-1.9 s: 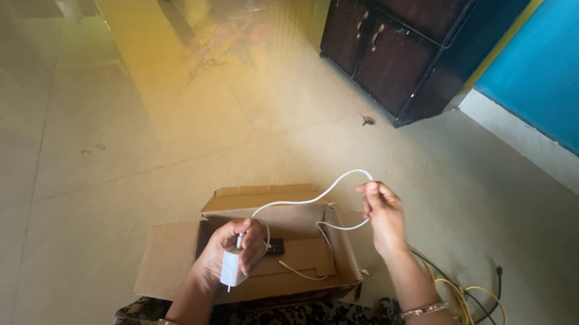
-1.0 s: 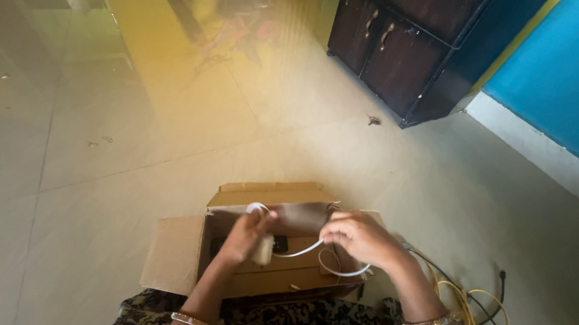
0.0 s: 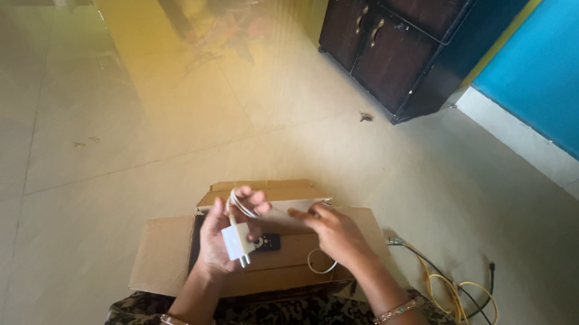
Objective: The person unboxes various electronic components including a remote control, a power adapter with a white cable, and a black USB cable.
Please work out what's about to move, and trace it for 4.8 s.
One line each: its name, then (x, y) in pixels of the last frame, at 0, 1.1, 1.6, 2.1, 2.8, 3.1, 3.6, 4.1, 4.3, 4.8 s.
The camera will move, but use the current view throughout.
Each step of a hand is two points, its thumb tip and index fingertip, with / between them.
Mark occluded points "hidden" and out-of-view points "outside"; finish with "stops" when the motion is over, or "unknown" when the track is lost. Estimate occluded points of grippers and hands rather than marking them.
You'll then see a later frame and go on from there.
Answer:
white power adapter with white cable: (238, 238) (252, 265) (250, 234) (258, 262) (250, 248) (235, 233) (261, 263) (261, 274) (263, 273) (273, 259)
left hand: (216, 197)/(249, 195) (260, 233)/(270, 238) (245, 198)/(259, 194) (280, 233)/(277, 246) (262, 211)/(261, 227) (234, 196)/(252, 199) (274, 217)/(293, 236) (289, 243)/(283, 263) (289, 242)/(280, 264) (291, 234)/(291, 236)
right hand: (322, 227)/(292, 215) (322, 212)/(299, 196) (316, 230)/(295, 225) (316, 218)/(302, 218) (327, 226)/(300, 209) (301, 237)/(287, 242) (291, 234)/(283, 241) (293, 224)/(290, 220) (292, 222)/(289, 219) (298, 222)/(298, 223)

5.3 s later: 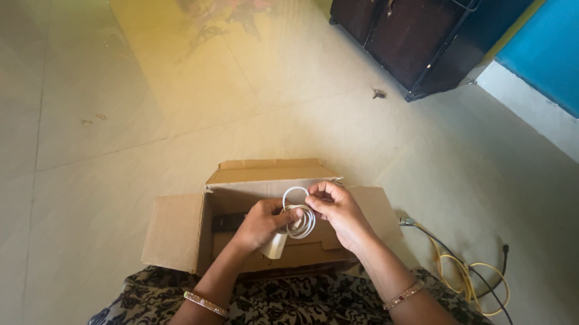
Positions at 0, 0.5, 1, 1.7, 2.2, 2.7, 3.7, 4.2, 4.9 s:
white power adapter with white cable: (280, 237) (275, 230) (274, 227) (272, 225) (274, 231) (279, 224) (284, 233) (304, 228) (310, 229)
left hand: (300, 211)/(297, 215) (288, 200)/(291, 206) (280, 192)/(280, 211) (280, 195)/(280, 202) (289, 203)/(289, 207) (289, 200)/(286, 200) (290, 199)/(292, 211) (309, 246)/(305, 211) (309, 234)/(304, 223)
right hand: (309, 198)/(309, 196) (291, 212)/(297, 208) (297, 205)/(300, 197) (295, 208)/(300, 204) (294, 206)/(303, 207) (316, 195)/(314, 197) (290, 233)/(289, 197) (309, 228)/(317, 195) (310, 223)/(320, 197)

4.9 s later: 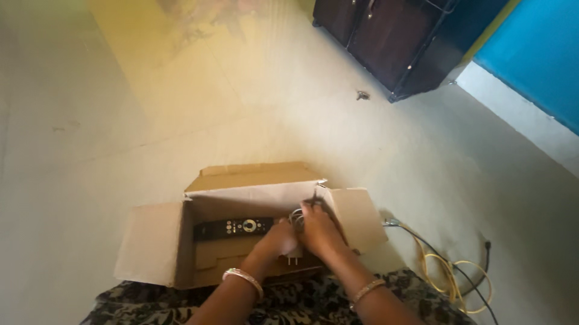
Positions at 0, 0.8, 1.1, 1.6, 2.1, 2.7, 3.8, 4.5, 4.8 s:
black USB cable: (453, 266) (453, 266) (453, 266) (453, 266) (453, 266) (519, 265) outside (318, 143) (270, 138)
left hand: (294, 238)/(290, 227) (293, 240)/(281, 223) (290, 225)/(279, 220) (378, 202)/(375, 192) (408, 239)/(403, 229) (379, 242)/(370, 235) (434, 207)/(441, 197) (215, 166)/(220, 165) (201, 176)/(205, 174)
right hand: (295, 227)/(304, 200) (293, 215)/(298, 197) (290, 211)/(292, 198) (424, 168)/(421, 162) (415, 228)/(417, 220) (424, 227)/(427, 226) (493, 150)/(500, 142) (333, 174)/(330, 162) (326, 188)/(324, 176)

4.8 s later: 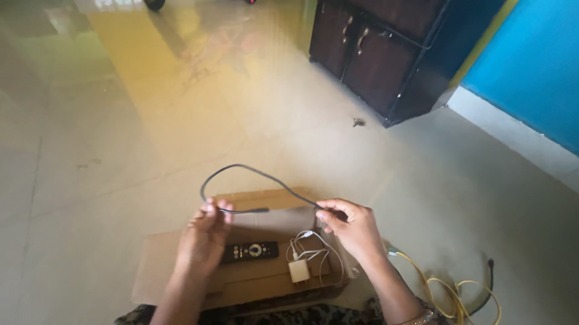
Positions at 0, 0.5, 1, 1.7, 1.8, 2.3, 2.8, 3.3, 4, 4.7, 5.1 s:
black USB cable: (264, 174) (254, 160) (255, 157) (240, 172) (240, 174) (176, 190) (215, 215) (175, 203) (152, 207) (180, 208) (161, 210)
left hand: (209, 205)/(212, 202) (231, 206)/(239, 202) (248, 214)/(253, 202) (276, 227)/(283, 218) (279, 230)/(285, 224) (194, 200)/(201, 199) (281, 228)/(292, 229) (222, 207)/(236, 201) (241, 207)/(253, 211) (276, 220)/(285, 219) (244, 208)/(253, 207)
right hand: (319, 213)/(318, 203) (284, 235)/(282, 221) (284, 231)/(286, 222) (287, 225)/(287, 232) (284, 230)/(284, 229) (322, 216)/(321, 224) (289, 230)/(284, 224) (319, 215)/(319, 223) (307, 228)/(308, 237) (290, 230)/(288, 244) (302, 231)/(297, 244)

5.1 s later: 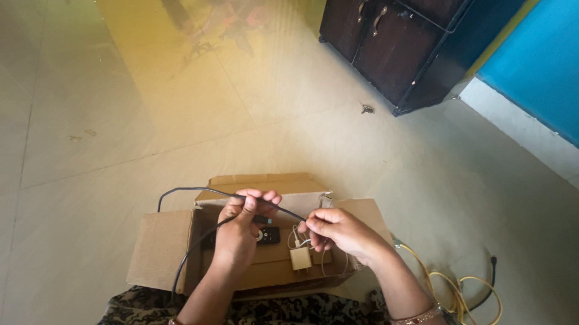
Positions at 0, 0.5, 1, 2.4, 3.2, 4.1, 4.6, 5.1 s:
black USB cable: (161, 200) (205, 186) (206, 189) (199, 194) (191, 156) (208, 178) (214, 176) (217, 177)
left hand: (249, 195)/(259, 194) (282, 212)/(297, 205) (284, 213)/(296, 199) (141, 202)/(153, 207) (193, 188)/(220, 182) (247, 200)/(249, 207) (282, 219)/(284, 221) (253, 202)/(256, 211)
right hand: (309, 220)/(303, 233) (300, 227)/(291, 217) (298, 223)/(295, 218) (316, 214)/(314, 212) (330, 198)/(329, 195) (298, 215)/(297, 212) (295, 215)/(303, 219) (303, 216)/(312, 216)

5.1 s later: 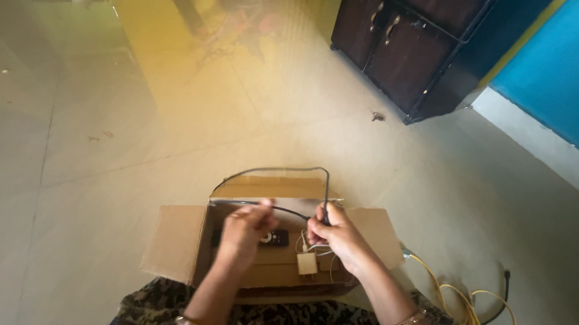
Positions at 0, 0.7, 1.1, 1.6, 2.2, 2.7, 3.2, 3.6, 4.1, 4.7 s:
black USB cable: (229, 178) (225, 183) (231, 187) (264, 179) (358, 155) (320, 171) (305, 154) (313, 157) (323, 165) (301, 200)
left hand: (264, 204)/(266, 213) (264, 206)/(272, 211) (241, 191)/(249, 196) (182, 181)/(197, 181) (330, 253)/(334, 242) (283, 210)/(293, 213) (282, 211)/(290, 203) (291, 218)/(301, 228) (307, 248)/(317, 243) (226, 189)/(225, 162)
right hand: (313, 220)/(322, 220) (313, 226)/(303, 227) (321, 213)/(316, 220) (375, 189)/(366, 202) (376, 182)/(365, 187) (342, 211)/(340, 219) (330, 231)/(334, 222) (337, 227)/(332, 215) (316, 215)/(316, 209) (318, 211)/(317, 207)

